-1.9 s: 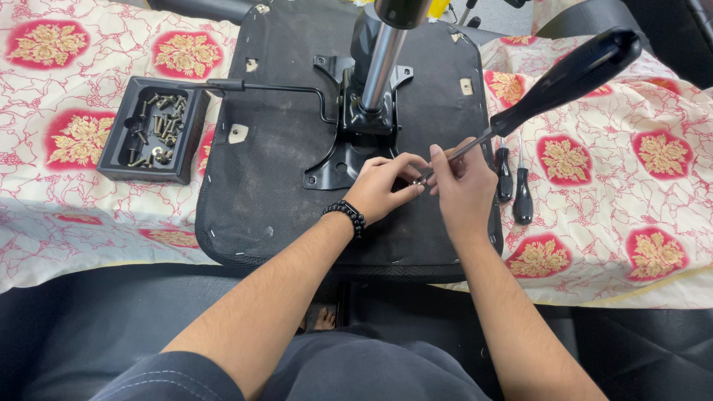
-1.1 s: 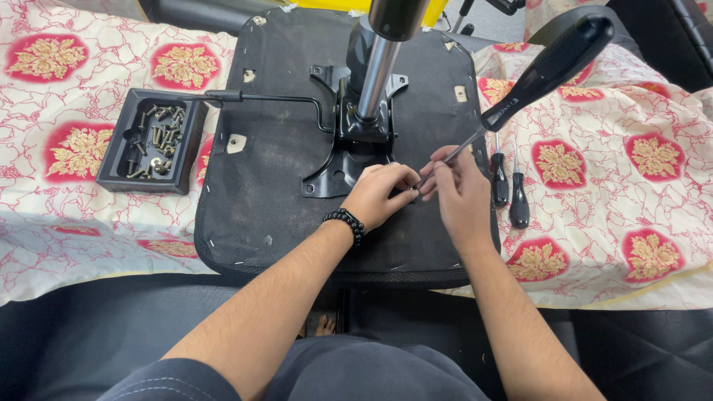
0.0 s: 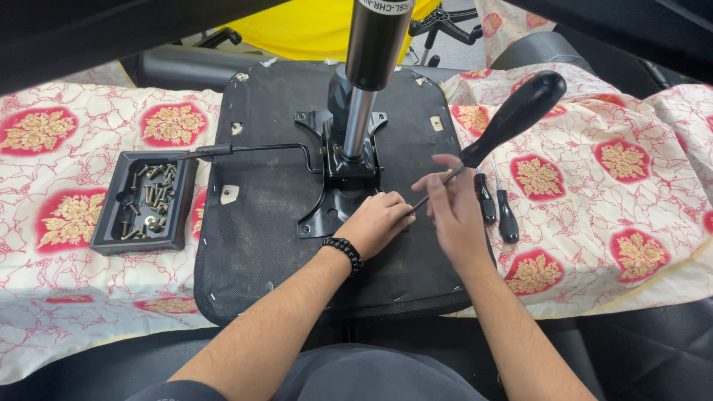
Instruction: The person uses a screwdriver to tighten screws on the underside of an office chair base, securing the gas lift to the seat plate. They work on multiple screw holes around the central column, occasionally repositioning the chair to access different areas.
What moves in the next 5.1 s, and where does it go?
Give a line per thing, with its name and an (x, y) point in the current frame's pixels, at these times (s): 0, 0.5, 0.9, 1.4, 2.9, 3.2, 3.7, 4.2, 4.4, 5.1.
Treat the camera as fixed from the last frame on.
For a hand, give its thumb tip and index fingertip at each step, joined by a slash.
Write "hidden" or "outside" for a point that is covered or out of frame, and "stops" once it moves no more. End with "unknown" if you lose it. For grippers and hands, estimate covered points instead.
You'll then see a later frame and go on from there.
large black-handled screwdriver: (479, 149) (476, 142) (451, 139) (446, 145) (461, 141) (459, 140) (456, 140) (455, 144) (464, 142) (466, 143)
right hand: (431, 173)/(433, 154) (471, 145)/(471, 133) (460, 145)/(441, 130) (457, 148)/(439, 127) (451, 139)/(448, 118) (454, 147)/(462, 130) (451, 149)/(459, 134) (443, 143)/(453, 135) (456, 138)/(446, 125) (477, 141)/(461, 131)

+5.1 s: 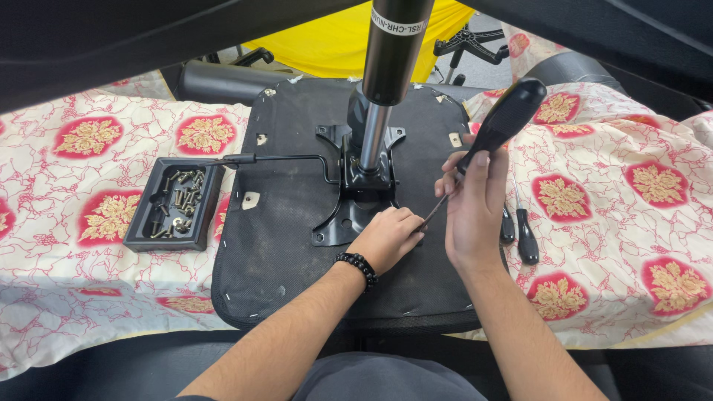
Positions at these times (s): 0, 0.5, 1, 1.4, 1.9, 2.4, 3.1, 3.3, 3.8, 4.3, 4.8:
large black-handled screwdriver: (475, 156) (473, 155) (468, 154) (457, 157) (460, 156) (454, 154) (449, 155) (474, 167) (473, 161) (471, 164) (465, 165)
right hand: (486, 154)/(470, 144) (472, 152)/(457, 139) (457, 150)/(468, 140) (463, 158)/(465, 143) (471, 157)/(466, 144) (454, 162)/(466, 142) (444, 159)/(445, 145) (452, 153)/(463, 142) (460, 143)/(471, 141) (463, 150)/(466, 144) (452, 149)/(458, 144)

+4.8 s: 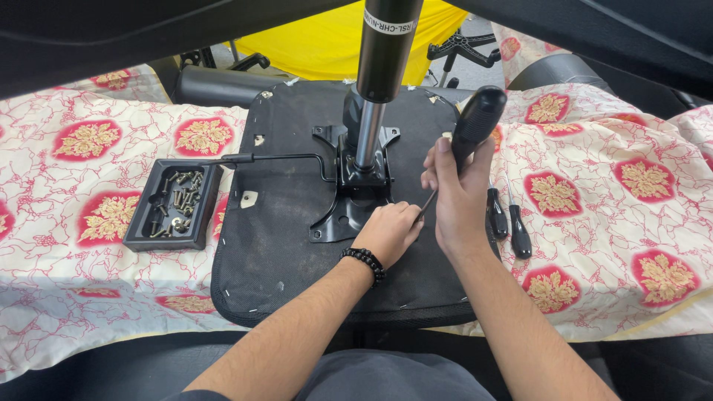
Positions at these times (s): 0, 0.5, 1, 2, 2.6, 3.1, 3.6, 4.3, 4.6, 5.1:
large black-handled screwdriver: (457, 157) (458, 152) (448, 149) (445, 148) (450, 153) (445, 152) (445, 155) (449, 155) (441, 154) (443, 159)
right hand: (444, 141)/(450, 137) (455, 139)/(454, 137) (449, 144)/(461, 133) (444, 148)/(452, 136) (445, 147)/(459, 138) (440, 150)/(458, 137) (452, 150)/(452, 140) (457, 150)/(445, 130) (442, 155)/(451, 140) (436, 154)/(450, 143)

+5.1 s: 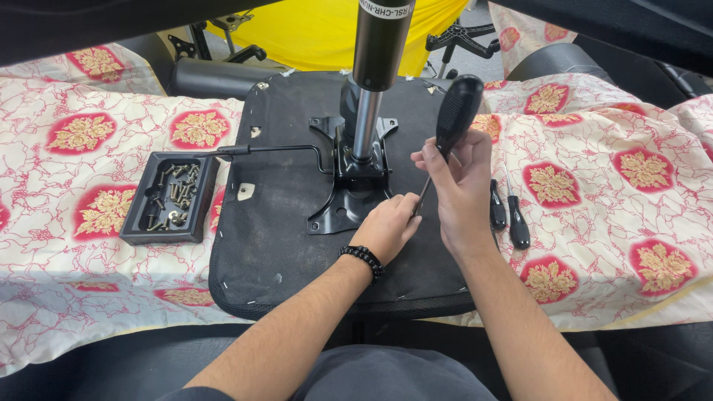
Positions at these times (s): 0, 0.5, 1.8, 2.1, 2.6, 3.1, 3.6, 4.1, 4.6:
large black-handled screwdriver: (440, 150) (448, 154) (447, 149) (444, 147) (452, 152) (456, 151) (453, 150) (453, 149) (447, 148)
left hand: (418, 219)/(414, 207) (418, 219)/(415, 211) (422, 215)/(413, 210) (421, 217)/(413, 214) (420, 219)/(415, 210) (424, 219)/(417, 214) (425, 218)/(416, 211) (430, 209)/(422, 205) (432, 207)/(421, 201)
right hand: (433, 145)/(447, 134) (441, 152)/(457, 139) (455, 147)/(442, 139) (462, 142)/(439, 127) (474, 144)/(455, 116) (484, 140)/(457, 120) (475, 139)/(455, 127) (485, 121)/(465, 119) (448, 138)/(465, 117)

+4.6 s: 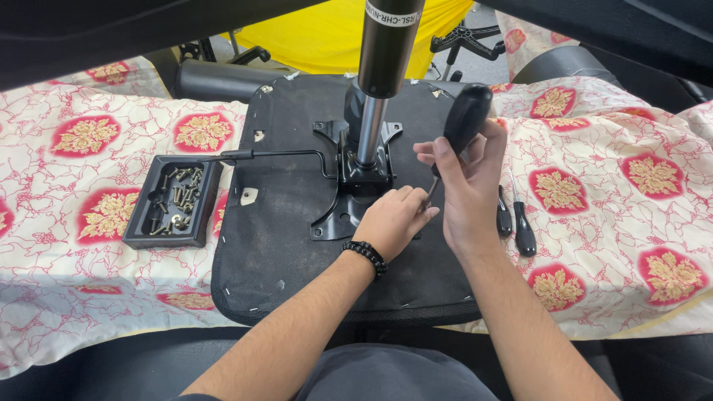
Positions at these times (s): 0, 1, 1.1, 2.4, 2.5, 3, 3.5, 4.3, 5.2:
large black-handled screwdriver: (447, 156) (446, 159) (444, 158) (484, 164) (487, 163) (497, 165) (500, 158) (497, 154) (492, 156)
left hand: (433, 214)/(421, 208) (432, 208)/(433, 189) (430, 208)/(433, 185) (413, 229)/(406, 222) (413, 230)/(404, 218) (412, 225)/(409, 220) stops
right hand: (447, 146)/(465, 125) (477, 139)/(458, 123) (463, 138)/(463, 117) (532, 137)/(509, 129) (536, 138)/(514, 128) (552, 143)/(532, 131) (559, 138)/(536, 129) (551, 133)/(535, 122) (539, 130)/(538, 116)

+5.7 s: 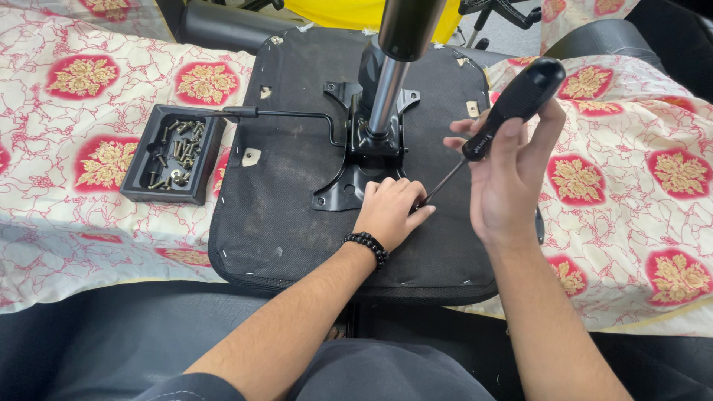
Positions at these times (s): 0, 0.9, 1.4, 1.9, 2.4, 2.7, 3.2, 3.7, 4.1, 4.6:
large black-handled screwdriver: (482, 140) (480, 146) (481, 144) (477, 143) (480, 148) (480, 147) (480, 139) (480, 145) (480, 145) (500, 139)
left hand: (430, 210)/(420, 203) (427, 208)/(424, 199) (433, 208)/(424, 200) (430, 208)/(426, 200) (428, 207)/(431, 190) (427, 205)/(425, 199) (428, 206)/(423, 200) (426, 209)/(424, 198) (422, 209)/(423, 200) (421, 209)/(414, 196)
right hand: (514, 126)/(523, 97) (504, 132)/(495, 110) (502, 125)/(495, 108) (491, 125)/(482, 119) (483, 136)/(489, 119) (477, 133)/(476, 120) (464, 143)/(468, 131) (482, 150)/(475, 135) (476, 145)/(474, 131) (501, 138)/(502, 117)

